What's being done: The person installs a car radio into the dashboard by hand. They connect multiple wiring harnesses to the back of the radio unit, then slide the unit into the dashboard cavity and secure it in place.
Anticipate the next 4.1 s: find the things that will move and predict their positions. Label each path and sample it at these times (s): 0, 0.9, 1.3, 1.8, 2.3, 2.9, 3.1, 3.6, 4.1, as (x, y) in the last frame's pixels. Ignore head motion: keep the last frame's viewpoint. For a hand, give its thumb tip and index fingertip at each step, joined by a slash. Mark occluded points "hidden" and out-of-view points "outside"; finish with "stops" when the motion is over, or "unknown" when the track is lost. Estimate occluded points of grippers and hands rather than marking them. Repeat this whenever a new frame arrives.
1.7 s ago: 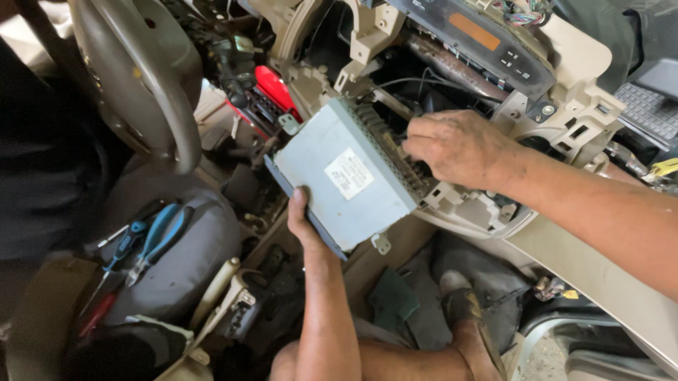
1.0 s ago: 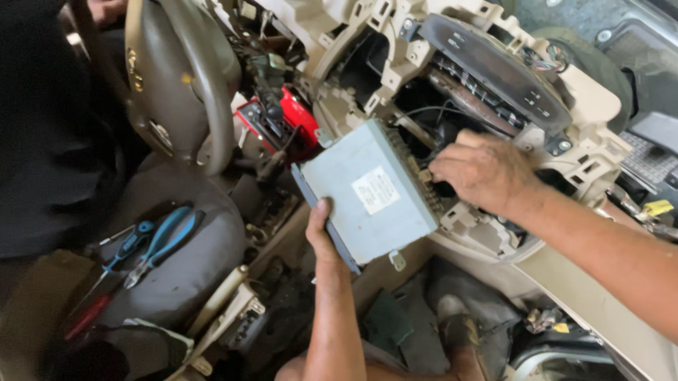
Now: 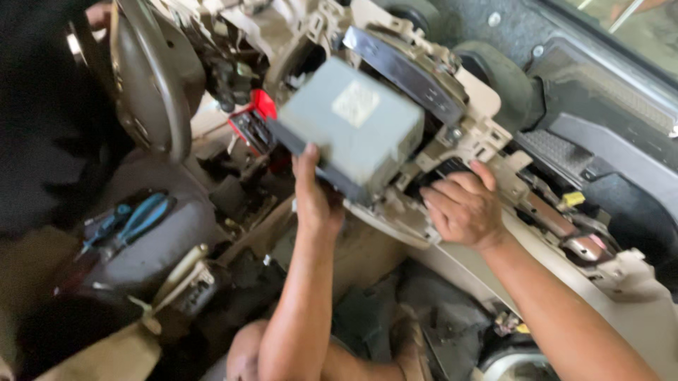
silver car radio with dark faceplate: (347, 129) (347, 129) (349, 127) (353, 125) (356, 125) (364, 105) (372, 105) (376, 105) (378, 107)
left hand: (310, 150)/(314, 140) (314, 159)/(294, 139) (320, 152)/(294, 131) (310, 133)/(285, 118) (348, 118)/(293, 123) (356, 121)/(359, 113) (360, 119)/(354, 118) (345, 124)/(342, 115) (375, 131)/(350, 110)
right hand: (428, 199)/(424, 192) (423, 202)/(421, 193) (425, 202)/(422, 192) (427, 200)/(424, 189) (428, 202)/(425, 190) (428, 203)/(425, 190) (430, 204)/(427, 191) (428, 206)/(424, 195) (401, 105)/(400, 67)

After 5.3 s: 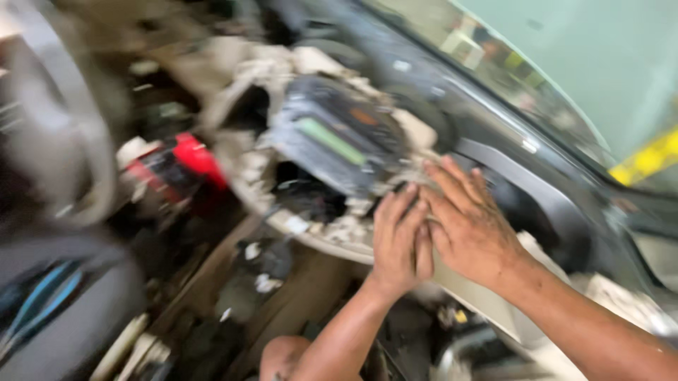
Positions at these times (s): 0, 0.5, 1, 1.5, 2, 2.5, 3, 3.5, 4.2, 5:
left hand: (418, 220)/(418, 196) (434, 351)/(444, 343) (433, 333)/(443, 309) (422, 346)/(430, 318) outside/(391, 362) outside outside outside outside/(374, 368) unknown
right hand: (432, 225)/(423, 190) (437, 333)/(433, 316) (421, 280)/(420, 269) (431, 297)/(432, 283) outside outside outside outside outside/(372, 379) outside

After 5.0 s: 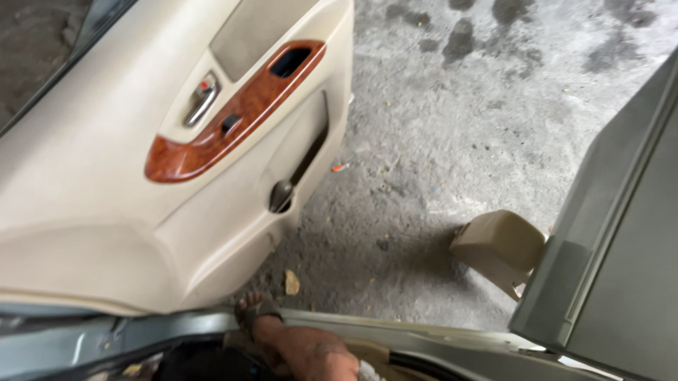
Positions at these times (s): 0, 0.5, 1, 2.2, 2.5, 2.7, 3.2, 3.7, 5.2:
long screwdriver with blue and black handle: hidden hidden hidden (258, 360) outside outside (246, 371) (246, 365) outside

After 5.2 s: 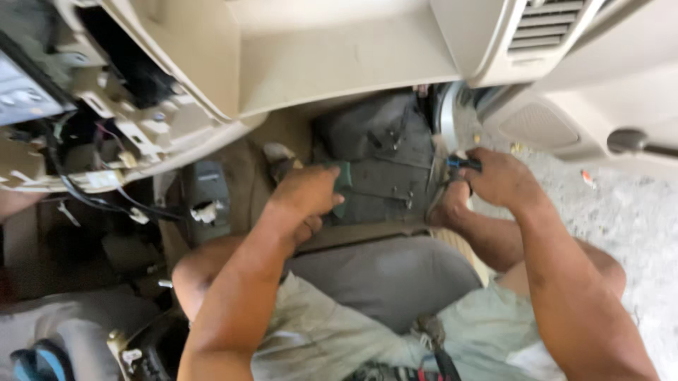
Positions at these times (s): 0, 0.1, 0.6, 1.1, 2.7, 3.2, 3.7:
long screwdriver with blue and black handle: (451, 162) (453, 165) (449, 175) (449, 184) (453, 192) (452, 196) (450, 188)
left hand: (339, 201)/(330, 179) (338, 204)/(329, 185) (374, 188)/(369, 184) (397, 187)/(398, 186) unknown
right hand: (464, 171)/(469, 154) (465, 173)/(471, 157) (466, 189)/(469, 172) (465, 196)/(470, 182) (472, 206)/(474, 192) (471, 208)/(477, 197) (461, 199)/(468, 185)

